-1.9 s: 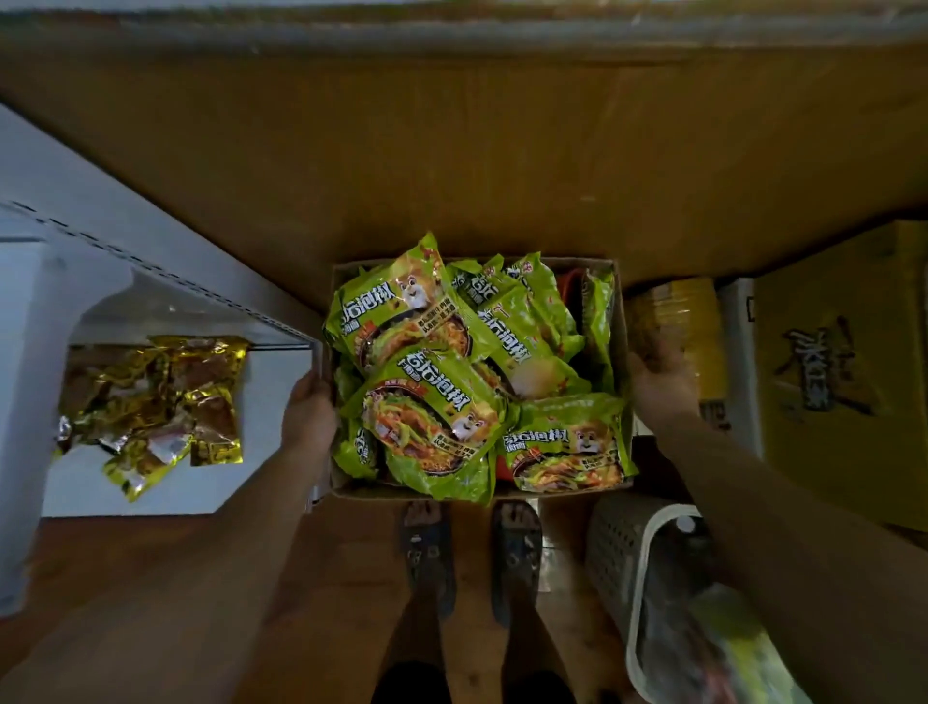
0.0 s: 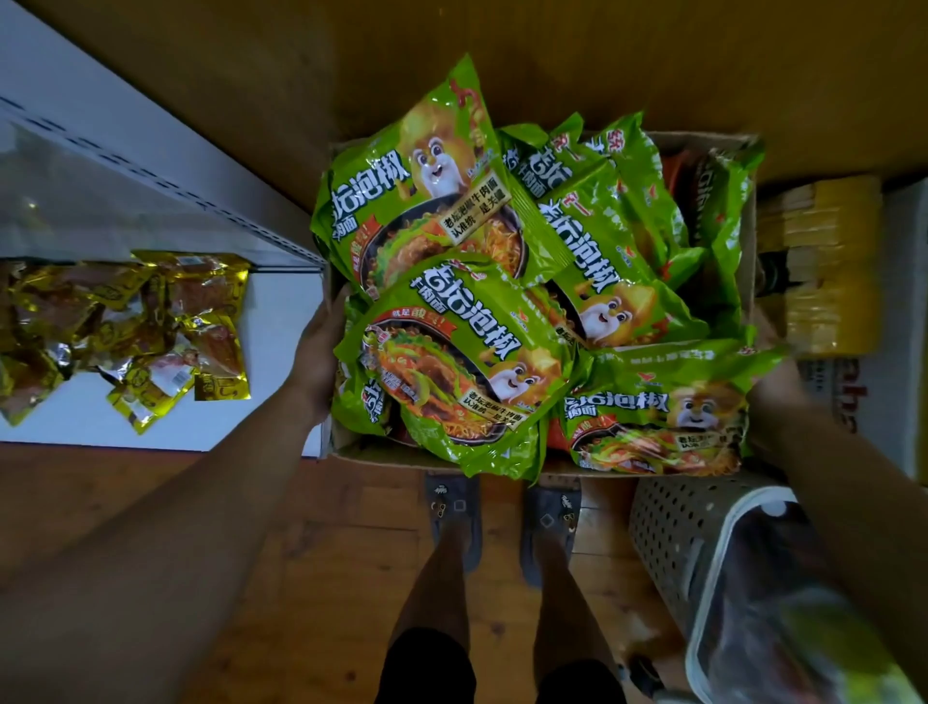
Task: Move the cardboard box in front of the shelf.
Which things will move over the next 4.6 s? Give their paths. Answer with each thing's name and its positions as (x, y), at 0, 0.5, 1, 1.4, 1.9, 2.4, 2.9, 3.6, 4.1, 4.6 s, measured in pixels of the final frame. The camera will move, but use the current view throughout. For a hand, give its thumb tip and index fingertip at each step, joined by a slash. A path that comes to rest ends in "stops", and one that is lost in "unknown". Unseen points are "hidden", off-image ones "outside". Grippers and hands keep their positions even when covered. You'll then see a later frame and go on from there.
open cardboard box of noodles: hidden hidden (539, 306) (538, 306) (528, 314) (528, 311) (552, 351) outside outside outside
green instant noodle bag: hidden hidden (459, 354) (459, 353) (449, 354) (449, 354) (438, 432) outside outside outside
green instant noodle bag: hidden hidden (655, 411) (655, 409) (649, 416) (648, 414) (745, 527) outside outside outside
green instant noodle bag: hidden hidden (436, 201) (435, 197) (427, 197) (426, 196) (390, 199) outside outside outside
green instant noodle bag: hidden hidden (599, 274) (599, 272) (590, 279) (592, 277) (645, 313) outside outside outside
green instant noodle bag: hidden hidden (367, 406) (368, 407) (362, 411) (362, 408) (310, 504) outside outside outside
green instant noodle bag: hidden hidden (490, 452) (491, 452) (487, 456) (483, 453) (496, 566) outside outside outside

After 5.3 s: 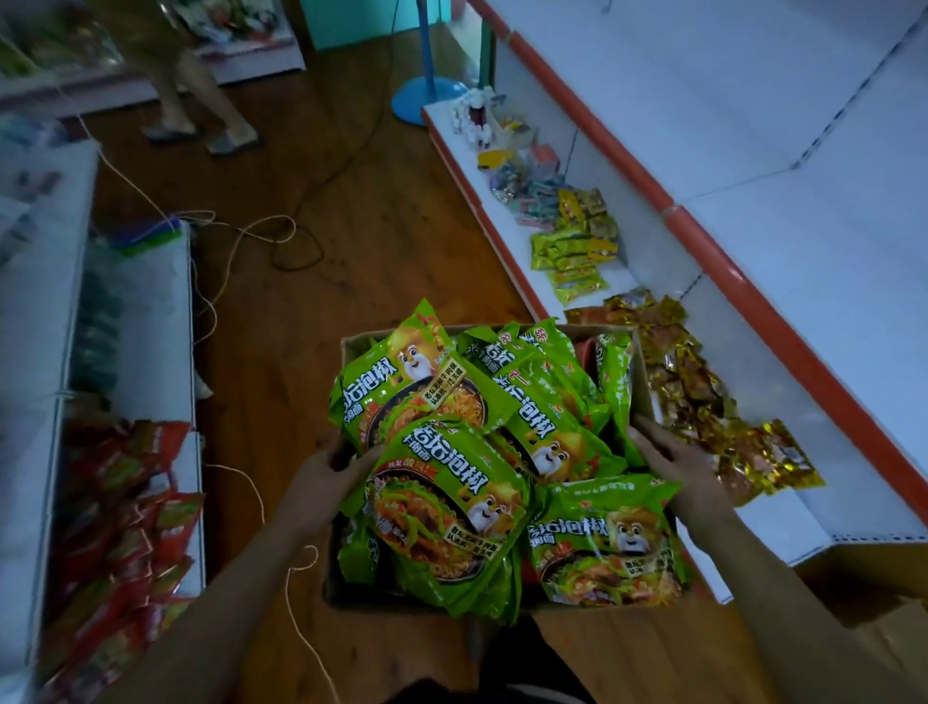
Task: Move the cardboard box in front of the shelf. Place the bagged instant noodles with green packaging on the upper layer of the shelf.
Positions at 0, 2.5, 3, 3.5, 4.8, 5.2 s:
open cardboard box of noodles: (496, 464) (416, 145) (432, 178) (444, 206) stops
green instant noodle bag: (442, 498) (387, 129) (406, 163) (421, 192) (420, 176) (420, 182)
green instant noodle bag: (603, 541) (402, 160) (417, 197) (429, 226) (426, 211) (426, 221)
green instant noodle bag: (413, 386) (420, 91) (437, 127) (451, 157) (444, 149) (444, 149)
green instant noodle bag: (539, 431) (431, 140) (444, 177) (455, 208) (451, 198) (451, 198)
green instant noodle bag: (358, 552) (359, 123) (382, 151) (402, 174) hidden hidden
green instant noodle bag: (471, 592) (366, 139) (387, 169) (405, 193) (401, 177) (401, 177)
left hand: (384, 448)/(376, 432) (393, 109)/(400, 109) unknown

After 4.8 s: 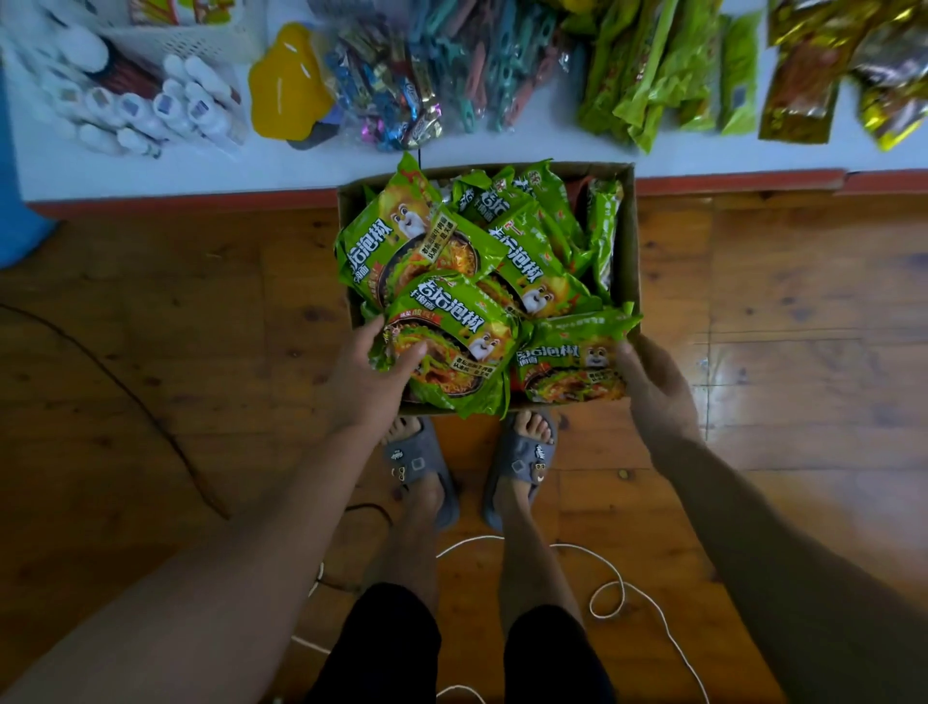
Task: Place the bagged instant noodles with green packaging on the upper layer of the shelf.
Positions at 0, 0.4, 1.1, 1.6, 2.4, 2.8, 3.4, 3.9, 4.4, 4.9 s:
green instant noodle bag: (450, 334) (450, 335) (372, 304) hidden hidden hidden hidden hidden hidden hidden
left hand: (423, 339)/(382, 313) (432, 336)/(389, 319) (331, 318)/(312, 296) unknown
right hand: (619, 342)/(625, 334) (589, 366)/(617, 345) (624, 345)/(649, 344) unknown

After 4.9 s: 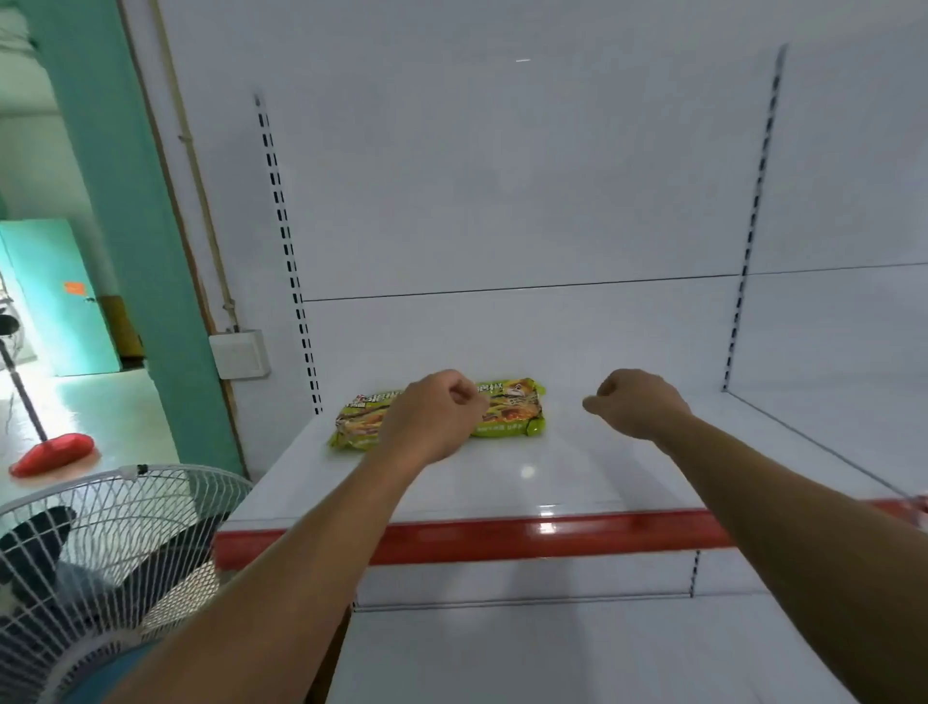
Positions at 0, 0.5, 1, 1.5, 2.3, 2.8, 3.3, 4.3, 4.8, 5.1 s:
green instant noodle bag: outside outside outside outside outside outside outside (870, 447) (619, 396) (600, 402)
green instant noodle bag: outside outside outside outside outside outside outside outside (739, 400) (713, 403)
left hand: (488, 390)/(478, 399) outside outside outside outside outside outside (860, 450)/(799, 424) (600, 372)/(569, 368) (588, 378)/(559, 369)
right hand: (586, 395)/(600, 398) (907, 511)/(908, 518) outside outside outside outside outside outside (766, 364)/(764, 379) (735, 370)/(749, 389)

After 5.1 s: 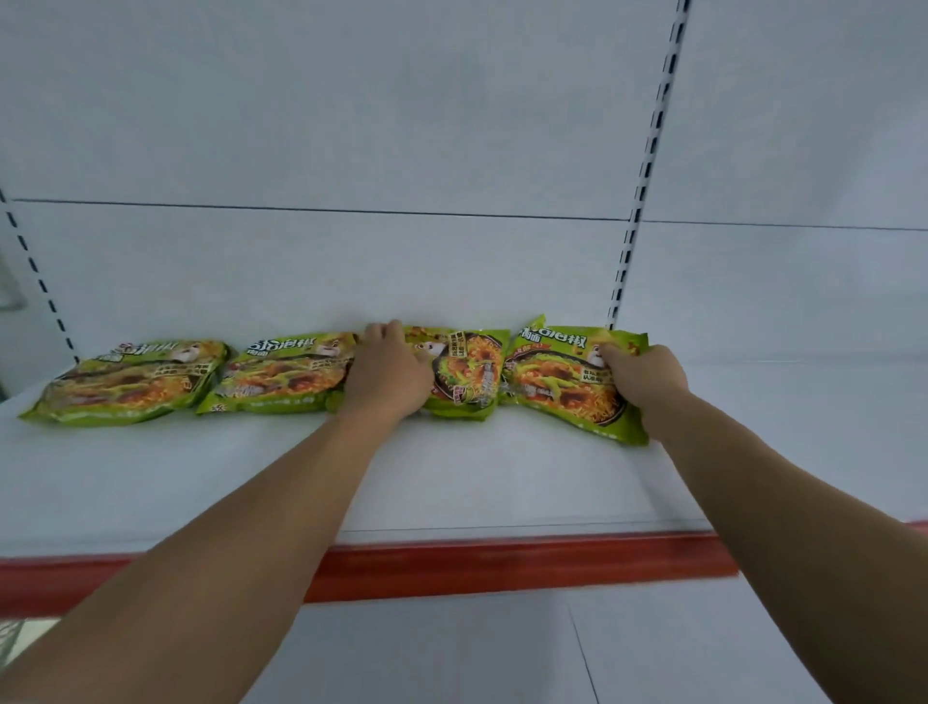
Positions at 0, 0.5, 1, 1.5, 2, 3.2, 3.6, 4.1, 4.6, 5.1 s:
green instant noodle bag: (442, 372) (446, 377) (453, 389) stops
green instant noodle bag: outside outside outside outside outside outside outside outside outside (433, 321)
green instant noodle bag: outside outside outside outside outside outside outside outside outside (625, 303)
left hand: (423, 341)/(396, 326) (466, 340)/(454, 333) (837, 536)/(816, 532) outside outside outside outside outside outside/(927, 656) (424, 299)/(406, 278)
right hand: (602, 342)/(619, 365) (635, 369)/(657, 390) (835, 455)/(825, 420) outside outside outside outside outside outside (678, 295)/(697, 306)

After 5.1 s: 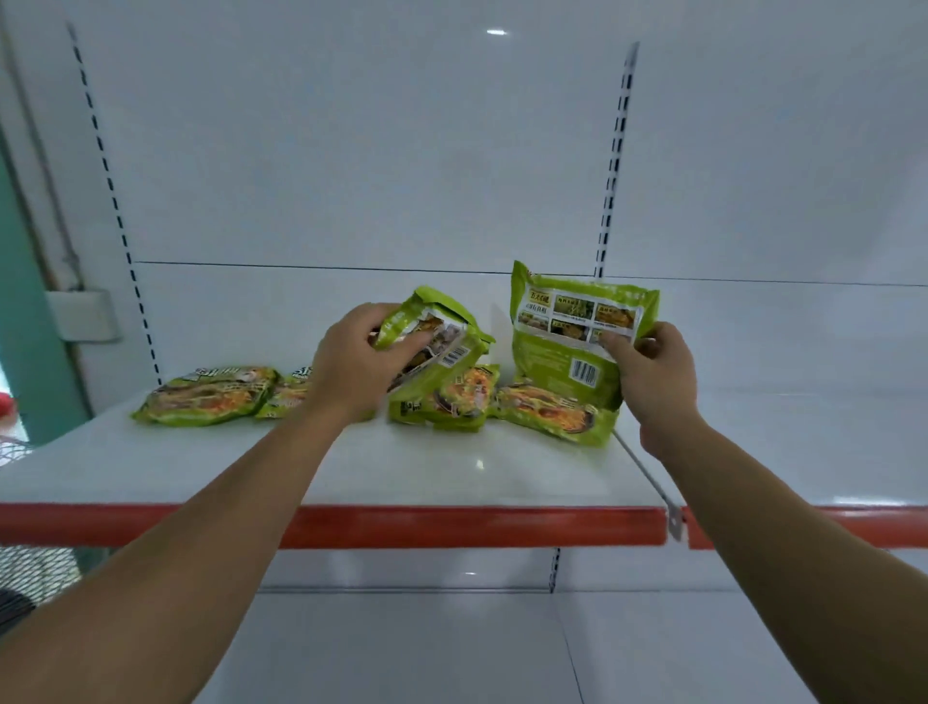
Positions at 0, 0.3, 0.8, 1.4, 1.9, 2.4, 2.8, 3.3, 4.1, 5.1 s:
green instant noodle bag: (432, 345) (431, 347) (436, 376) (430, 384) stops
green instant noodle bag: (577, 337) (535, 353) (529, 386) stops
green instant noodle bag: outside outside outside outside outside outside outside outside outside (752, 545)
left hand: (426, 330)/(414, 316) (439, 354)/(431, 329) (464, 399)/(454, 363) (650, 446)/(644, 446) outside outside outside outside outside (690, 501)/(677, 481)
right hand: (604, 329)/(618, 336) (555, 358)/(560, 350) (523, 418)/(531, 393) (708, 445)/(707, 425) outside outside outside outside outside outside

